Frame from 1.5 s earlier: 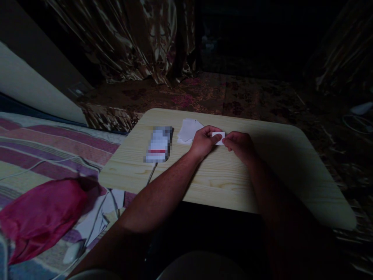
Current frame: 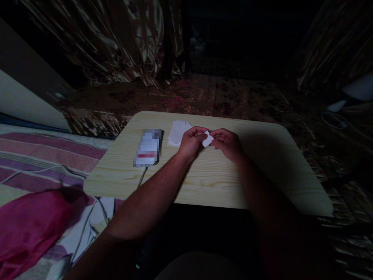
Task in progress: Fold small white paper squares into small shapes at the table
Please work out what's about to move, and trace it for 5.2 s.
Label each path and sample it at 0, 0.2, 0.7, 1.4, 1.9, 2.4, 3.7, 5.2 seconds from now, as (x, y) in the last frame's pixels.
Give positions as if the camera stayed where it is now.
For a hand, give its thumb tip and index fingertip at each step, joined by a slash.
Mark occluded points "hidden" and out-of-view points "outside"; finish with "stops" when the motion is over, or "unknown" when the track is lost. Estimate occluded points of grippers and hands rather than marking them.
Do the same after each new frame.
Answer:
small folded white paper: (207, 138) (208, 139) (208, 139) (207, 141) (209, 142) (211, 144) stops
left hand: (208, 135)/(207, 131) (208, 136)/(207, 131) (209, 136)/(207, 132) (209, 138)/(209, 133) (210, 141)/(210, 134) (212, 143)/(211, 135) (214, 141)/(211, 137) (213, 140)/(212, 140)

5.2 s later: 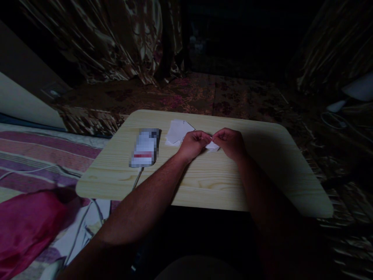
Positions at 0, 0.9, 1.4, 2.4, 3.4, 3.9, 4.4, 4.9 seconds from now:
left hand: (212, 139)/(211, 140) (208, 133)/(208, 137) stops

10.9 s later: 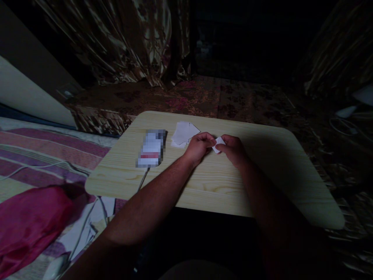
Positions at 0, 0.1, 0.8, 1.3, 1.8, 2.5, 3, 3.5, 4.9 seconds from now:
small folded white paper: (219, 145) (219, 145) (216, 137) (217, 139) (213, 134) (214, 135) (214, 136) (212, 137) (211, 136)
left hand: (217, 143)/(214, 142) (216, 144)/(214, 143) (213, 137)/(209, 137) (217, 139)/(215, 135) (215, 139)/(212, 135) (216, 140)/(213, 137) (218, 140)/(214, 141) (216, 140)/(214, 141) (215, 138)/(214, 140)
right hand: (216, 147)/(217, 146) (216, 147)/(217, 147) (217, 141)/(219, 144) (221, 140)/(223, 143) (220, 138)/(222, 139) (218, 139)/(222, 138) (219, 139)/(219, 138) (219, 139)/(218, 138) (219, 141)/(214, 141)

